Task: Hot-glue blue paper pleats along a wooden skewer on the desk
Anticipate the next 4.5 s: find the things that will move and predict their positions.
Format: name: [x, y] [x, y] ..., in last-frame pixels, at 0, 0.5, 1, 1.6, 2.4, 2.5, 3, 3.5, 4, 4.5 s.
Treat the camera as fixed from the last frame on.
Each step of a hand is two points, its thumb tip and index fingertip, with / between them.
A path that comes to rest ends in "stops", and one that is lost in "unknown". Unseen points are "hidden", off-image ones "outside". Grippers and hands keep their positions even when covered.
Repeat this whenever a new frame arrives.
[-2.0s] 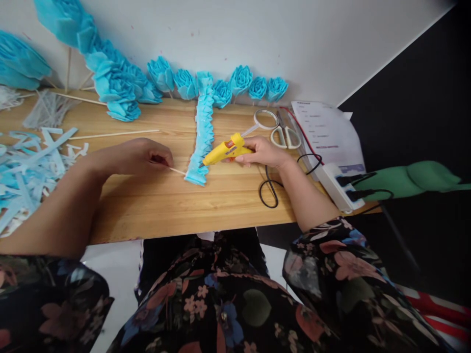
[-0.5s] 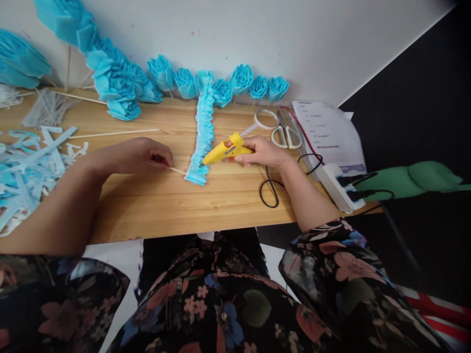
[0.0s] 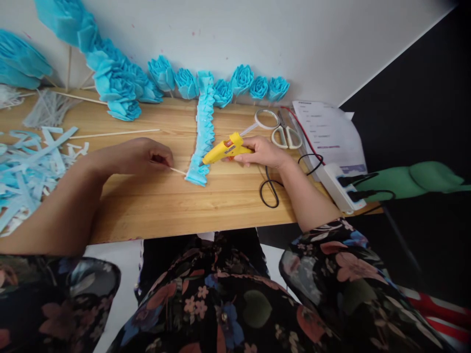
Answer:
yellow hot glue gun: [227, 149] [224, 148] [226, 150] [230, 148] [229, 147] [227, 150] [230, 145] [233, 141] [229, 143] [227, 143]
right hand: [231, 161]/[224, 155] [229, 161]/[222, 155] [231, 163]/[225, 159] [234, 161]/[231, 159] [233, 161]/[228, 157] [232, 164]/[228, 159] [236, 156]/[230, 156] [237, 153]/[231, 153] [236, 150]/[231, 153] [233, 150]/[229, 154]

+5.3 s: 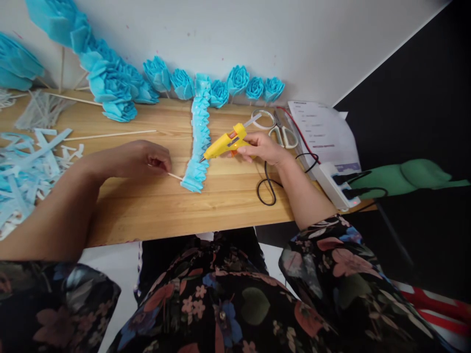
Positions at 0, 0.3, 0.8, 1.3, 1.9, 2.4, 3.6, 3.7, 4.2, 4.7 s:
yellow hot glue gun: [230, 142] [226, 146] [223, 147] [222, 148] [230, 139] [232, 136] [231, 139] [227, 144] [229, 142] [231, 139]
right hand: [232, 152]/[230, 152] [231, 157]/[226, 155] [227, 158]/[221, 156] [227, 158]/[220, 153] [233, 147]/[227, 146] [234, 145]/[229, 145] [234, 149]/[228, 149] [231, 152]/[228, 152] [232, 150]/[229, 151] [234, 151]/[227, 148]

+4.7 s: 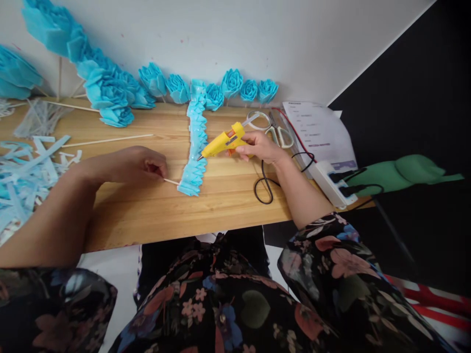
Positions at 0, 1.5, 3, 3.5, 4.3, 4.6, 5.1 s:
yellow hot glue gun: [227, 141] [216, 152] [218, 150] [222, 138] [223, 145] [215, 151] [217, 149]
right hand: [230, 152]/[224, 150] [220, 161]/[214, 159] [222, 161]/[218, 159] [225, 151]/[222, 148] [226, 157]/[219, 153] [220, 161]/[214, 157] [223, 162]/[213, 156]

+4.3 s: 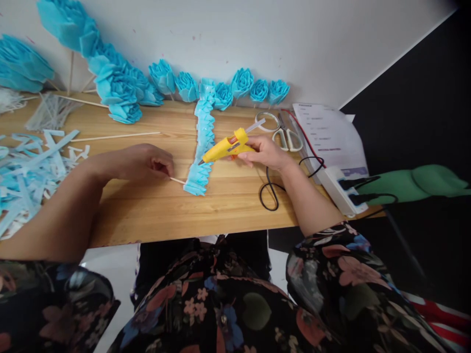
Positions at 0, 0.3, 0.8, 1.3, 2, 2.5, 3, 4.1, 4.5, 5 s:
yellow hot glue gun: [230, 146] [222, 152] [224, 150] [224, 151] [229, 147] [230, 150] [233, 146] [227, 152] [229, 150] [233, 142]

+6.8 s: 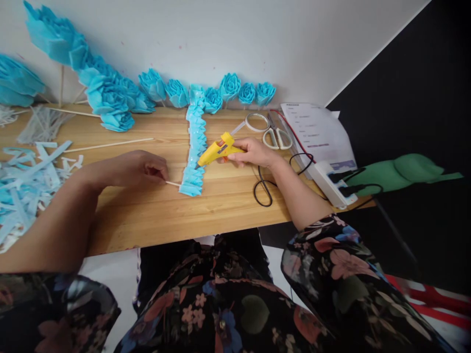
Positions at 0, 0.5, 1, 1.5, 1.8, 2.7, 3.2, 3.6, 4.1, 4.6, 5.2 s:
yellow hot glue gun: [221, 148] [223, 144] [222, 141] [225, 137] [223, 145] [223, 145] [230, 132] [227, 135] [224, 140] stops
right hand: [224, 159]/[220, 158] [227, 156]/[221, 154] [226, 153]/[220, 151] [228, 148]/[221, 145] [225, 154]/[222, 153] [227, 155]/[223, 154] [231, 144]/[229, 143] [230, 145]/[225, 144] [226, 149]/[224, 149] stops

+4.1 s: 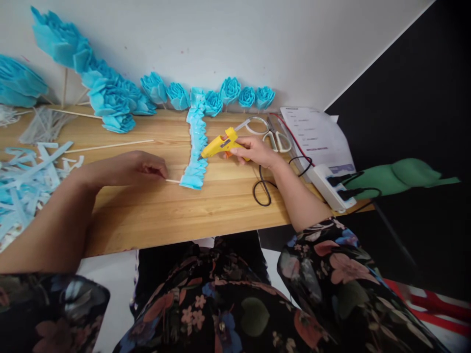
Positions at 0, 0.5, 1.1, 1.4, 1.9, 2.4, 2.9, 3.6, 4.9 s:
yellow hot glue gun: [224, 143] [223, 144] [222, 143] [222, 144] [220, 147] [216, 151] [216, 150] [216, 151] [247, 128]
left hand: [163, 177]/[162, 183] [165, 172]/[163, 176] [162, 175]/[157, 179] [161, 174]/[157, 179] [160, 174]/[156, 178] [156, 176]/[154, 180] [160, 173]/[156, 174] [161, 175]/[156, 178] [162, 177]/[157, 178]
right hand: [226, 151]/[223, 152] [225, 151]/[223, 153] [224, 151]/[223, 153] [225, 152]/[222, 153] [223, 156]/[221, 157] [222, 162]/[218, 162] [221, 163]/[220, 163] [221, 161]/[219, 163] [249, 130]/[253, 138]

